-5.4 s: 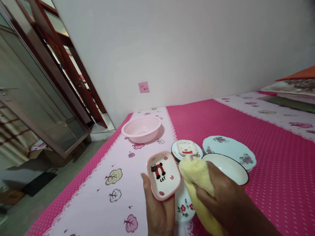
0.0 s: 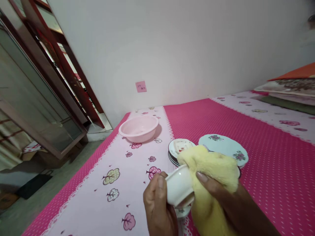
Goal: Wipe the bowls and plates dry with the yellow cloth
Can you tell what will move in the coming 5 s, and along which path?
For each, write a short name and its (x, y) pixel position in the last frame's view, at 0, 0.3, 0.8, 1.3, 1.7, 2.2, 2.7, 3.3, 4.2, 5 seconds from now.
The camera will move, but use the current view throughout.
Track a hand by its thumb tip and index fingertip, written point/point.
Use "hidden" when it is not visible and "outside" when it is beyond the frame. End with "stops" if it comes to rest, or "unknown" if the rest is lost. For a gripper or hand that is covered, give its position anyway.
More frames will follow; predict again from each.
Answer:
yellow cloth: (209, 180) (199, 186) (216, 176) (185, 184) (179, 193) (184, 195) (201, 188) (218, 176) (188, 190) (192, 187)
small pink-rimmed square dish with black cat print: (179, 186) (167, 175) (185, 174) (175, 169) (168, 166) (167, 169) (176, 175) (166, 170) (164, 188) (163, 189)
left hand: (159, 176)/(165, 184) (146, 171)/(161, 161) (177, 172)/(185, 168) (179, 171)/(181, 169) (158, 168)/(166, 163) (153, 168)/(160, 158) (167, 167)/(171, 163) (152, 170)/(152, 156) (145, 170)/(156, 157) (151, 183)/(145, 164)
right hand: (196, 169)/(194, 155) (191, 174)/(186, 158) (200, 163)/(197, 153) (186, 189)/(174, 169) (178, 201)/(166, 193) (185, 202)/(174, 200) (199, 190)/(186, 173) (204, 172)/(199, 162) (192, 199)/(180, 191) (177, 183)/(176, 173)

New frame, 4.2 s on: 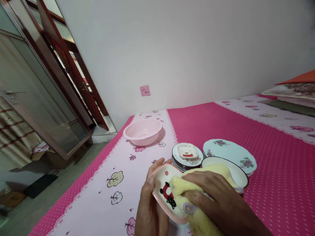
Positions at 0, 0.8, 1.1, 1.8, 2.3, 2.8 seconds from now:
yellow cloth: (193, 195) (198, 193) (217, 183) (241, 177) (207, 186) (221, 184)
small pink-rimmed square dish with black cat print: (169, 193) (168, 193) (189, 192) (189, 187) (174, 171) (188, 171)
left hand: (150, 173)/(160, 161) (157, 186)/(150, 168) (177, 179)/(178, 172) (180, 181)/(181, 181) (177, 173)/(171, 170) (182, 172)/(183, 177)
right hand: (197, 205)/(185, 197) (182, 188)/(180, 178) (202, 181)/(202, 170) (221, 169)/(226, 165) (191, 178)/(193, 175) (208, 173)/(207, 173)

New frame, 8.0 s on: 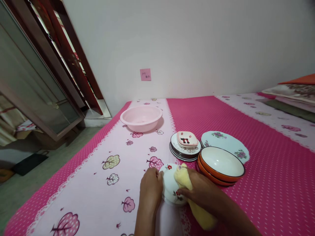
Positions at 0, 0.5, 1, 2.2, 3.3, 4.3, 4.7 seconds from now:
yellow cloth: (186, 185) (186, 182) (192, 182) (181, 185) (175, 175) (173, 180) (205, 172)
small white plate with red flowers: (171, 182) (174, 178) (173, 175) (189, 161) (193, 162) (193, 163) (182, 183)
left hand: (160, 172)/(160, 178) (167, 164)/(166, 168) (163, 161)/(170, 161) (169, 161)/(182, 161) (165, 163)/(177, 158) (151, 161)/(171, 152) (178, 175)/(181, 162)
right hand: (182, 188)/(178, 176) (182, 186)/(180, 169) (188, 180)/(183, 167) (185, 173)/(175, 167) (181, 181)/(169, 169) (176, 185)/(166, 171) (207, 164)/(200, 147)

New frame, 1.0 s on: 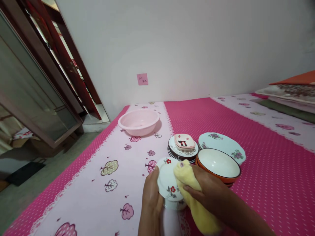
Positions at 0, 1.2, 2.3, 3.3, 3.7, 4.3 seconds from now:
yellow cloth: (190, 186) (178, 189) (172, 179) (170, 184) (201, 175) (193, 177)
small white plate with red flowers: (172, 179) (186, 164) (190, 164) (190, 166) (179, 187) (174, 196)
left hand: (161, 165)/(168, 164) (167, 165)/(179, 165) (162, 167)/(174, 161) (148, 166)/(168, 155) (174, 179)/(178, 166) (171, 174)/(168, 171)
right hand: (186, 183)/(181, 170) (182, 176)/(172, 171) (178, 185)/(166, 173) (173, 189)/(163, 175) (202, 167)/(195, 150) (180, 186)/(171, 169)

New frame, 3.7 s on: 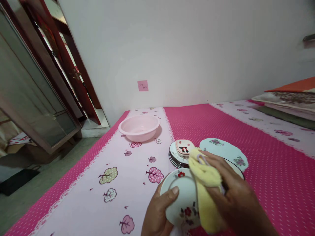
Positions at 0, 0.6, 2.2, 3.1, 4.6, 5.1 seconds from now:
yellow cloth: (206, 184) (198, 185) hidden hidden (208, 188) (206, 196)
small white plate with red flowers: (183, 197) (179, 207) (166, 185) (167, 183) (178, 193) (158, 185)
left hand: (179, 187)/(181, 173) (175, 182)/(171, 179) (155, 168)/(152, 169) (155, 169)/(151, 169) (168, 171)/(165, 173) (146, 171)/(141, 165)
right hand: (206, 174)/(199, 157) (185, 196)/(175, 176) unknown

